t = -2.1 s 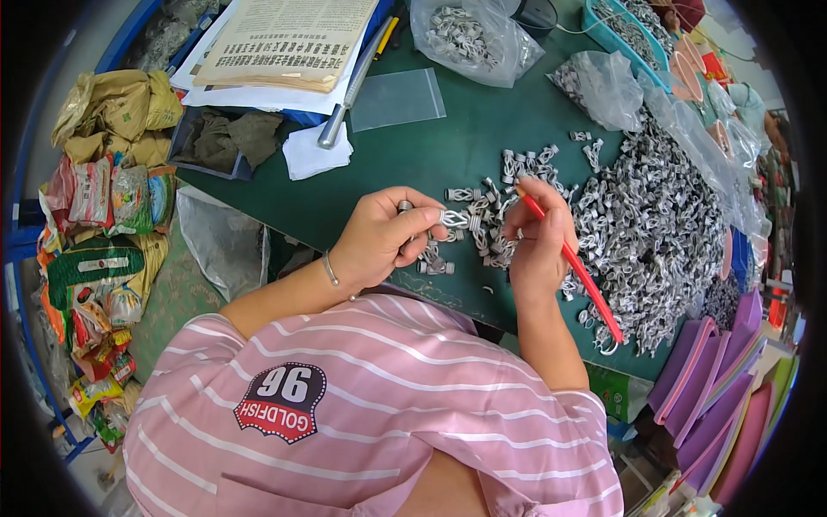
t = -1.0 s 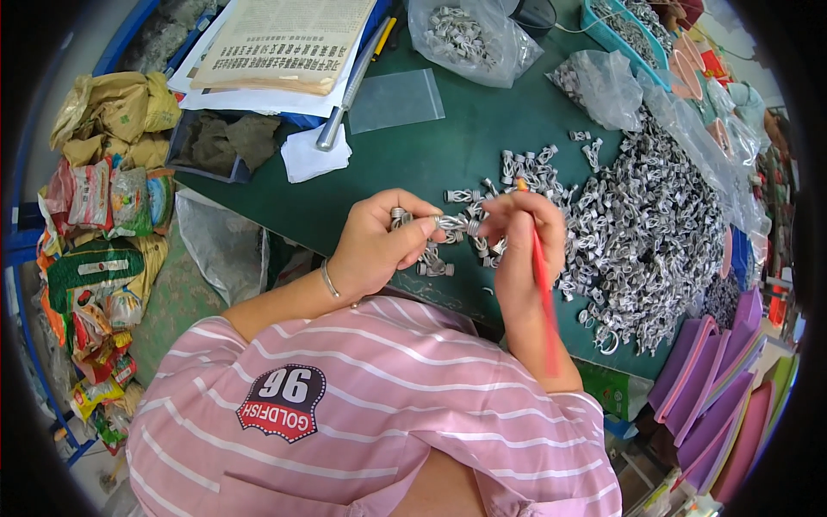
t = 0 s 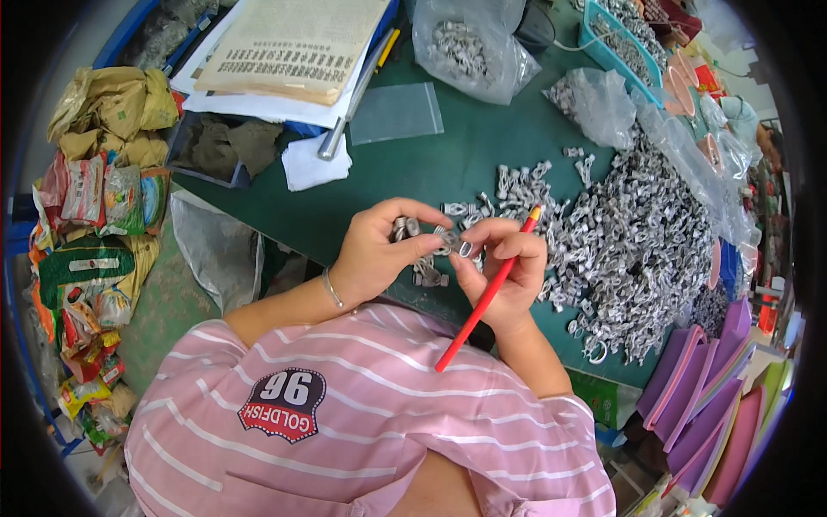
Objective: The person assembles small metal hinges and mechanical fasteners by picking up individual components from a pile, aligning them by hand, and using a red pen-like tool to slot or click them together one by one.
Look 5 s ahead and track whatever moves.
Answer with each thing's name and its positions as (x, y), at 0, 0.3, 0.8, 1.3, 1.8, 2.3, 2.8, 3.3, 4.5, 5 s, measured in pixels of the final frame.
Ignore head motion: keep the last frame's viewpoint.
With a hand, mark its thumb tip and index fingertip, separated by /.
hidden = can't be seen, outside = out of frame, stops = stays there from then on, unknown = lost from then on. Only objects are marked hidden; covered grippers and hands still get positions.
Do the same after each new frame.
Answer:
red pencil: (490, 292) (520, 156) (463, 241) (487, 278) (498, 285) (487, 304) (460, 274) (499, 299) (448, 302) (474, 294)
bunch of silver metal parts: (406, 229) (359, 214) (398, 223) (413, 228) (413, 231) (415, 255) (218, 251) hidden hidden hidden
twisted silver metal fastener: (459, 208) (459, 208) (455, 213) (457, 236) (455, 242) (460, 254) hidden hidden hidden hidden
twisted silver metal fastener: hidden hidden hidden hidden hidden hidden (440, 244) (449, 249) (396, 220) (393, 241)
twisted silver metal fastener: hidden hidden hidden hidden hidden hidden hidden hidden (424, 267) (437, 243)
left hand: (432, 238)/(433, 218) (385, 211)/(384, 205) (424, 230)/(424, 214) (439, 241)/(441, 218) (445, 249)/(447, 224) (438, 236)/(453, 236) (208, 229)/(211, 229) (410, 252)/(418, 228) (388, 208)/(404, 203) (425, 250)/(427, 240)
right hand: (454, 260)/(500, 251) (515, 107)/(541, 112) (472, 222)/(477, 213) (456, 247)/(482, 236) (464, 247)/(488, 242) (465, 265)/(504, 263) (466, 250)/(468, 250) (470, 256)/(491, 255) (430, 281)/(453, 269) (457, 251)/(484, 257)

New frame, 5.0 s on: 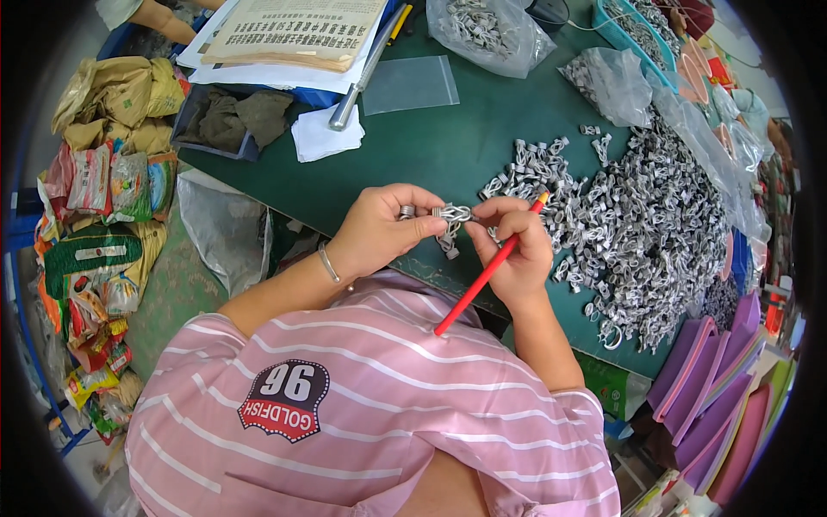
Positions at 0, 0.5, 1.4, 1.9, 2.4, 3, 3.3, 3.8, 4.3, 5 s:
red pencil: (491, 268) (502, 270) (512, 259) (506, 274) (501, 284) (464, 263) (495, 251) (503, 271) (526, 283) (534, 257)
twisted silver metal fastener: (452, 213) (470, 217) hidden hidden hidden hidden hidden hidden hidden hidden
twisted silver metal fastener: hidden hidden (468, 211) (475, 214) (433, 219) hidden hidden hidden hidden hidden
twisted silver metal fastener: (447, 244) (447, 244) (447, 244) (447, 244) (447, 244) (434, 205) (447, 204) (471, 216) hidden hidden
left hand: (440, 221)/(442, 211) (446, 221)/(454, 202) (447, 221)/(448, 204) (452, 221)/(458, 208) (424, 189)/(443, 196) (420, 194)/(423, 193) (428, 204)/(426, 191) (456, 225)/(467, 209) (343, 188)/(356, 188) (530, 509)/(564, 497)
right hand: (473, 222)/(502, 229) (478, 235)/(519, 234) (492, 205)/(514, 216) (482, 234)/(521, 236) (477, 232)/(507, 239) (449, 229)/(463, 221) (469, 200)/(490, 210) (484, 233)/(523, 234) (521, 221)/(540, 234) (518, 237)/(548, 214)

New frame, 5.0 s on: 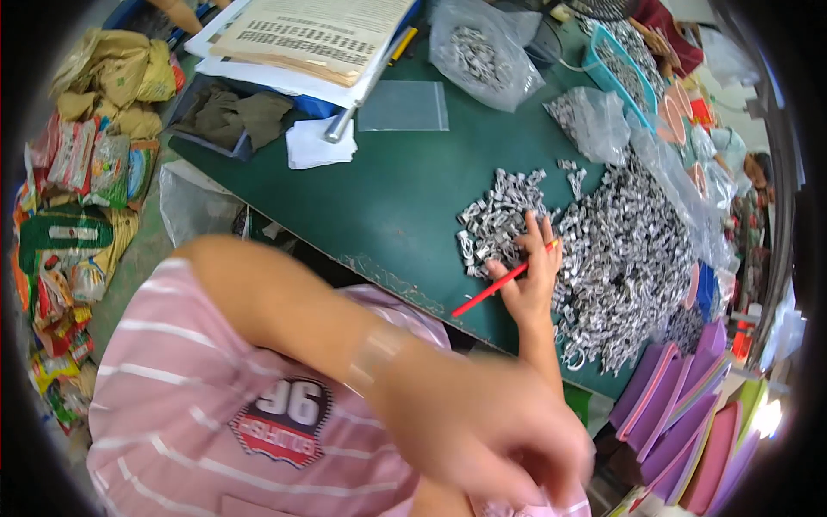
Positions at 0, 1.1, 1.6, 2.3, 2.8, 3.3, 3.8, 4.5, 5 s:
red pencil: (504, 280) (495, 211) (495, 206) (550, 278) (498, 289) (516, 289) (643, 175) (535, 186) (564, 267)
twisted silver metal fastener: hidden hidden hidden (516, 224) (483, 233) (523, 252) hidden hidden hidden
left hand: (510, 504)/(540, 494) (568, 476)/(574, 471) (547, 460)/(555, 456) (479, 249)/(483, 223) (465, 236)/(475, 220) (465, 251)/(485, 202) (452, 269)/(476, 231) (445, 251)/(450, 242) (472, 241)/(486, 201)
right hand: (489, 261)/(520, 242) (475, 219)/(497, 209) (480, 214)/(495, 200) (542, 233)/(554, 238) (494, 253)/(520, 258) (518, 254)/(537, 267) (650, 166)/(652, 177) (559, 171)/(562, 164) (532, 222)/(553, 228)

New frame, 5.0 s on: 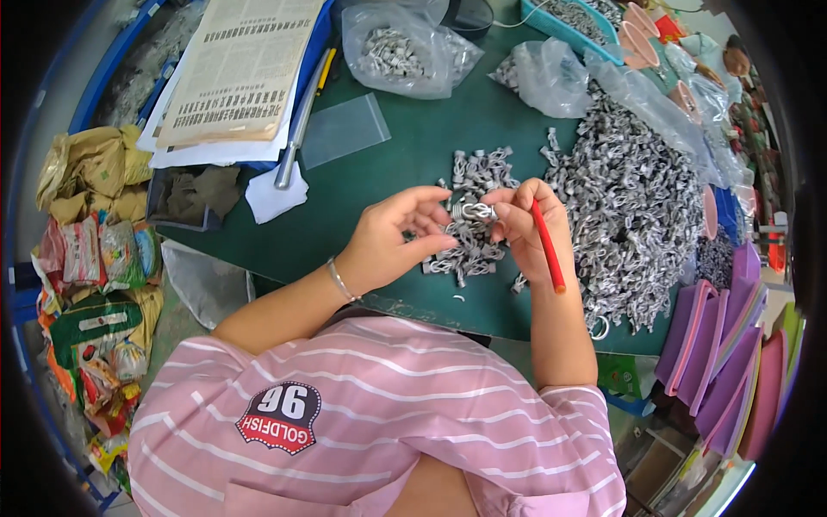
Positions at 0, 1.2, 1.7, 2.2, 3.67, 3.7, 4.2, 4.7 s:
red pencil: (547, 242) (526, 286) (509, 290) (509, 288) (509, 265) (506, 267) (522, 294) (516, 300)
twisted silver metal fastener: (474, 211) (458, 253) (456, 248) (451, 251) (476, 228) (475, 232) (461, 251) (467, 255)
left hand: (441, 242)/(444, 198) (441, 258)/(442, 248) (437, 248)/(436, 248) (432, 248)/(434, 247) (454, 241)/(458, 224) (452, 241)/(457, 226) (449, 260)/(450, 235) (447, 265)/(454, 244)
right hand: (499, 204)/(524, 204) (495, 233)/(494, 238) (460, 258)/(483, 240) (468, 246)/(486, 241) (486, 235)/(511, 231) (484, 238)/(510, 234) (488, 252)/(505, 250) (476, 273)/(515, 256)

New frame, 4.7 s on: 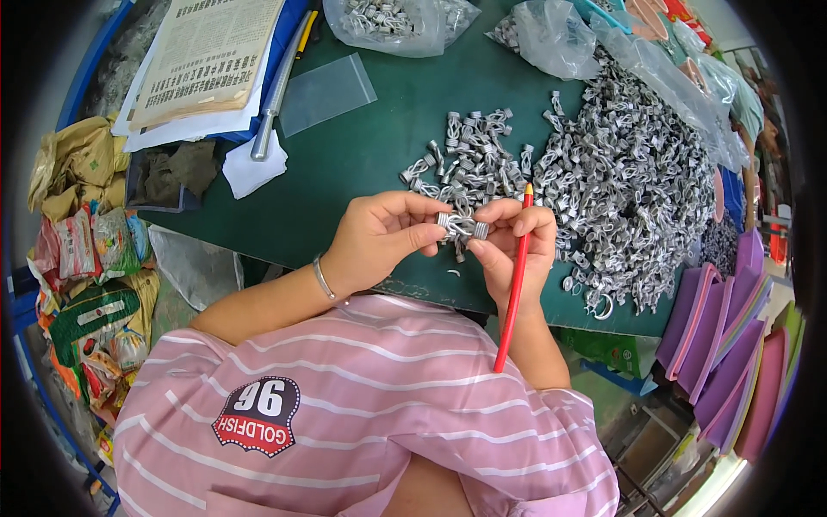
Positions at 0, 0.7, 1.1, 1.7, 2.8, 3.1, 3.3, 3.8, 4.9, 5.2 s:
red pencil: (517, 278) (523, 280) (521, 286) (506, 272) (494, 320) (462, 289) (495, 306) (493, 334) (465, 294) (487, 309)
twisted silver metal fastener: (463, 226) (461, 223) (420, 237) (415, 212) (414, 248) hidden hidden hidden hidden hidden
twisted silver metal fastener: hidden hidden hidden (461, 222) (444, 253) hidden hidden hidden hidden hidden
twisted silver metal fastener: hidden hidden hidden hidden hidden (459, 250) (465, 249) (467, 290) hidden hidden
twisted silver metal fastener: hidden hidden hidden hidden hidden hidden hidden (480, 254) (436, 251) (441, 265)
left hand: (440, 237)/(448, 214) (437, 232)/(443, 211) (427, 209)/(444, 218) (442, 228)/(446, 215) (434, 244)/(451, 227) (411, 246)/(408, 246) (427, 264)/(430, 244) (451, 303)/(457, 286) (415, 257)/(414, 232) (425, 270)/(427, 250)
right hand: (472, 247)/(517, 229) (478, 241)/(520, 228) (487, 234)/(515, 241) (477, 228)/(507, 228) (467, 275)/(507, 271) (463, 258)/(483, 263) (485, 255)/(505, 264) (477, 296)/(505, 296) (454, 256)/(477, 269) (467, 265)/(488, 268)

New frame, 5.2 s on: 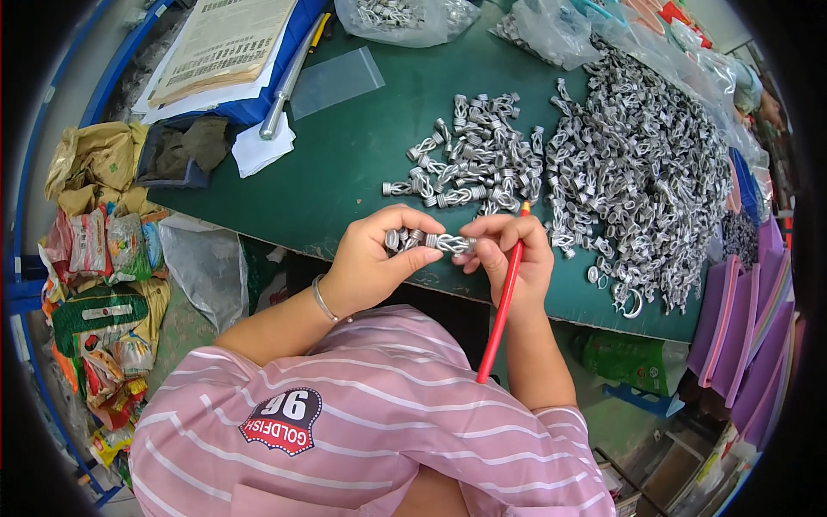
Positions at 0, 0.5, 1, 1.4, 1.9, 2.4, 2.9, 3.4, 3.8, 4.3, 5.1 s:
red pencil: (505, 295) (507, 294) (501, 302) (595, 248) (747, 203) (510, 268) (522, 315) (536, 315) (534, 314) (558, 304) (523, 304)
twisted silver metal fastener: (451, 243) (474, 245) (468, 252) (590, 197) hidden hidden hidden hidden hidden hidden hidden
twisted silver metal fastener: hidden hidden hidden (493, 222) (493, 222) (493, 222) (487, 252) (479, 260) (476, 260) (463, 254) (471, 253)
left hand: (435, 251)/(436, 230) (449, 246)/(455, 229) (449, 250)/(460, 245) (428, 247)/(433, 239) (423, 250)/(428, 247) (452, 251)/(453, 248) (467, 260)/(469, 249) (463, 273)/(467, 248) unknown
right hand: (481, 243)/(504, 247) (476, 263)/(526, 253) (464, 265)/(520, 261) (590, 192)/(617, 195) (738, 153)/(729, 158) (513, 243)/(529, 239) (503, 265)/(531, 273) (508, 263)/(527, 267) (504, 264)/(525, 268) (538, 245)/(539, 219) (500, 250)/(502, 242)

